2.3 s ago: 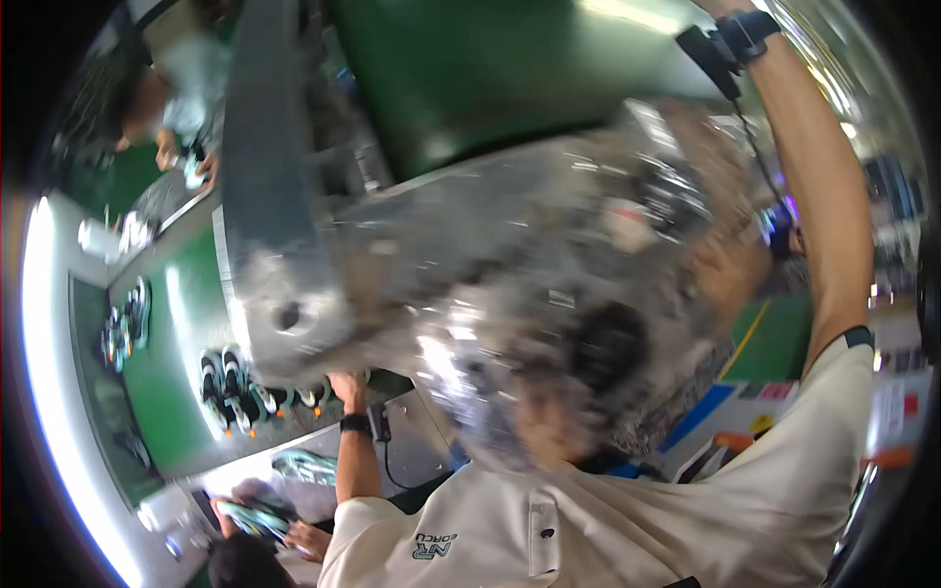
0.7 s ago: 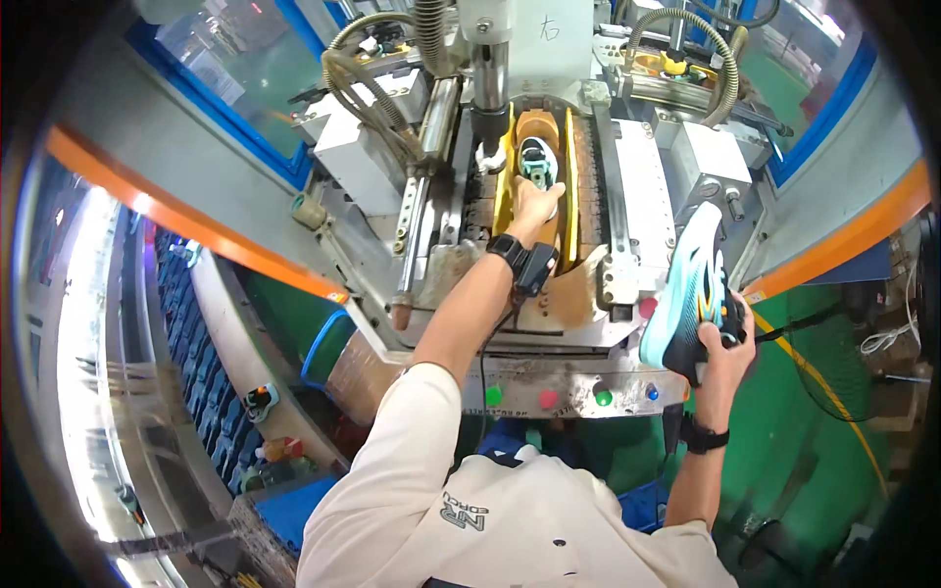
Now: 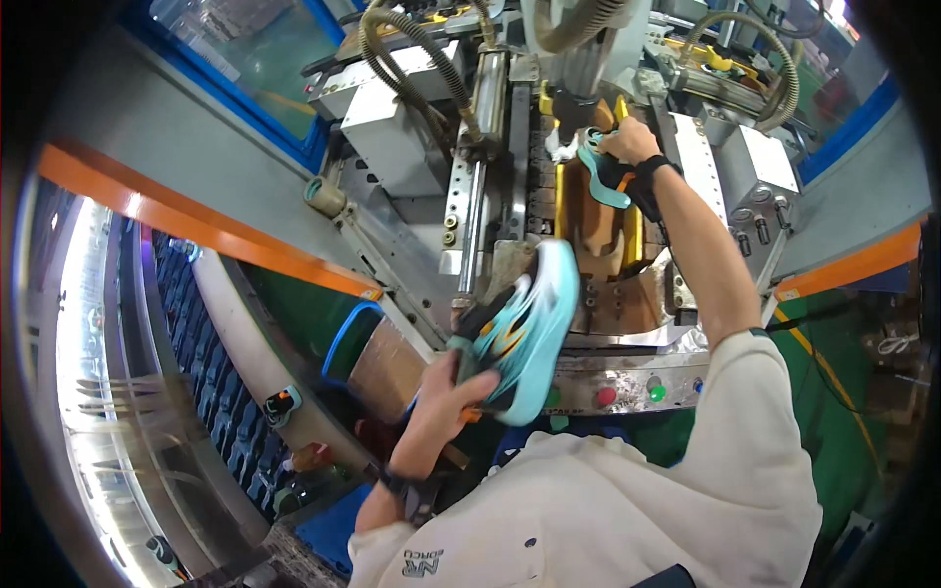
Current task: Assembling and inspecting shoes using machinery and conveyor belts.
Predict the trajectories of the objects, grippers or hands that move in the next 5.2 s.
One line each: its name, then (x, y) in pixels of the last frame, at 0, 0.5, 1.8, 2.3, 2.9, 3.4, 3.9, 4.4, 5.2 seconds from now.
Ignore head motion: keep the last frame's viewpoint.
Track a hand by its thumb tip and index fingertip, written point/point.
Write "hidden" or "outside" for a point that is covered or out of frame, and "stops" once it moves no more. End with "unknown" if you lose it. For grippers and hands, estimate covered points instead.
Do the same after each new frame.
black and turquoise sneaker: (518, 335) (424, 488) outside outside stops
black and turquoise sneaker: (604, 166) (576, 197) hidden hidden hidden hidden hidden hidden hidden
black and turquoise sneaker: hidden hidden hidden hidden hidden hidden (739, 249) (656, 180) (498, 427)
black and turquoise sneaker: hidden hidden outside outside outside (444, 535) (714, 338) (773, 357) (639, 186)
left hand: (491, 377)/(483, 347) (435, 508)/(427, 493) outside outside/(439, 579) outside (421, 539)/(433, 509) (688, 326)/(672, 299) (664, 207)/(632, 186) (479, 462)/(465, 438)
right hand: (602, 148)/(621, 136) (548, 292)/(539, 270) outside outside outside (520, 559)/(507, 521) (718, 367)/(735, 333) (780, 380)/(797, 360) (644, 176)/(657, 168)

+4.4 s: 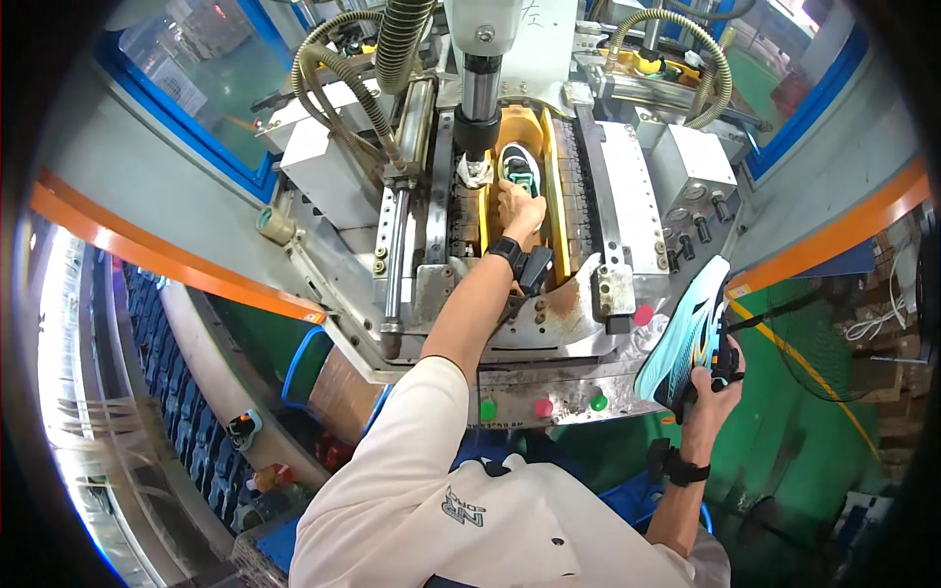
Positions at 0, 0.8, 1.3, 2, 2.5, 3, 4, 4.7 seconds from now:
black and turquoise sneaker: (518, 173) (319, 453) (393, 531) outside outside hidden hidden hidden
black and turquoise sneaker: (691, 341) (504, 184) (504, 211) hidden hidden hidden hidden hidden
black and turquoise sneaker: hidden hidden hidden hidden hidden hidden (168, 587) outside
left hand: (539, 200)/(504, 187) (342, 490)/(334, 468) (413, 517)/(414, 507) outside outside outside outside unknown
right hand: (701, 369)/(726, 338) (506, 173)/(519, 160) (455, 387)/(452, 384) (320, 463)/(309, 455) (232, 494)/(220, 478) (230, 511)/(234, 503) (248, 546)/(241, 541) (248, 546)/(243, 541)

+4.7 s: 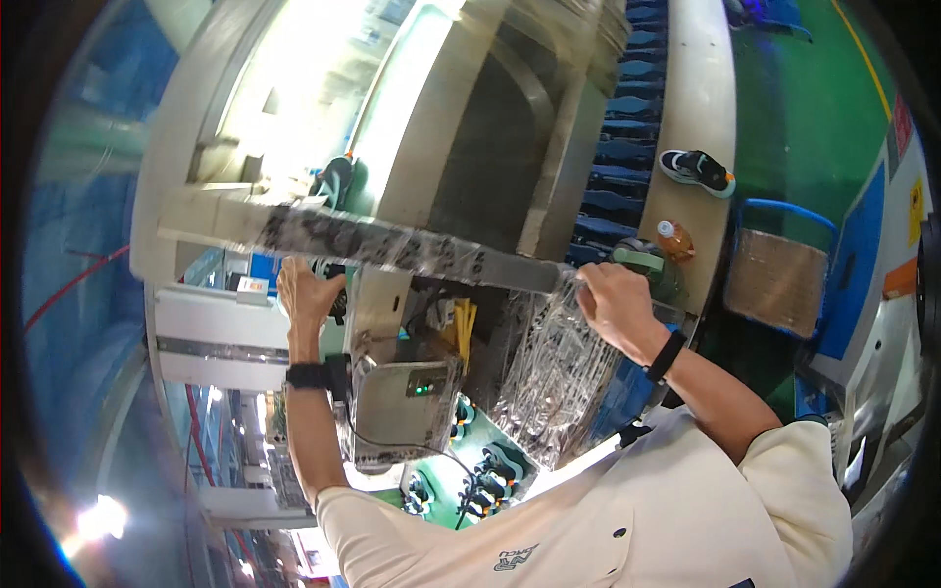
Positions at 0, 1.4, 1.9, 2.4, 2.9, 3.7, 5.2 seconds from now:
black and turquoise sneaker: (329, 287) (527, 377) (632, 481) hidden hidden hidden hidden
black and turquoise sneaker: hidden hidden hidden hidden hidden (836, 457) (519, 450)
left hand: (341, 278)/(298, 238) (547, 398)/(548, 396) (598, 501)/(627, 439) unknown
right hand: (584, 291)/(589, 282) (546, 384)/(525, 346) (629, 528)/(693, 489) unknown

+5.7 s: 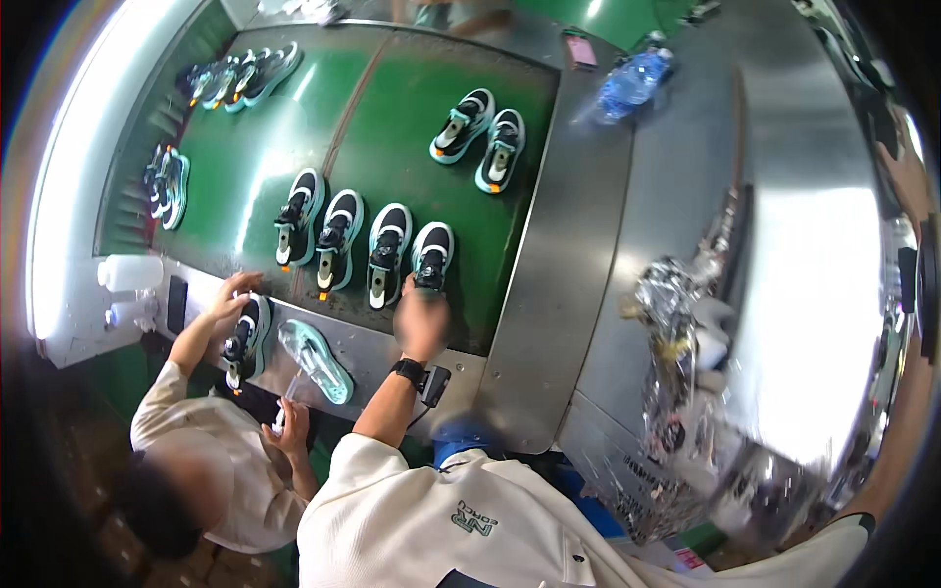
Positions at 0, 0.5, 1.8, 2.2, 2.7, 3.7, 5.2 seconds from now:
black and turquoise sneaker: (431, 265) (439, 255) hidden hidden hidden (412, 261) (412, 261)
black and turquoise sneaker: hidden hidden outside outside outside outside (462, 259)
left hand: (446, 294)/(421, 270) (442, 291)/(418, 268) outside outside outside (526, 575)/(541, 578) (467, 302)/(442, 272)

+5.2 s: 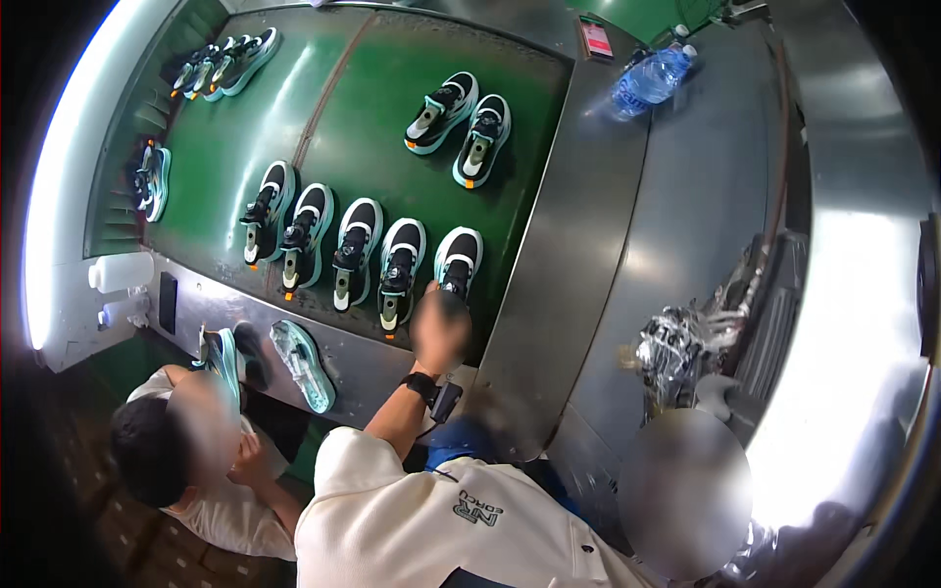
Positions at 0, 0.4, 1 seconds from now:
black and turquoise sneaker: (456, 273) (460, 268) (504, 399)
left hand: (464, 310)/(436, 281) (462, 300)/(435, 276) (566, 500)/(588, 474)

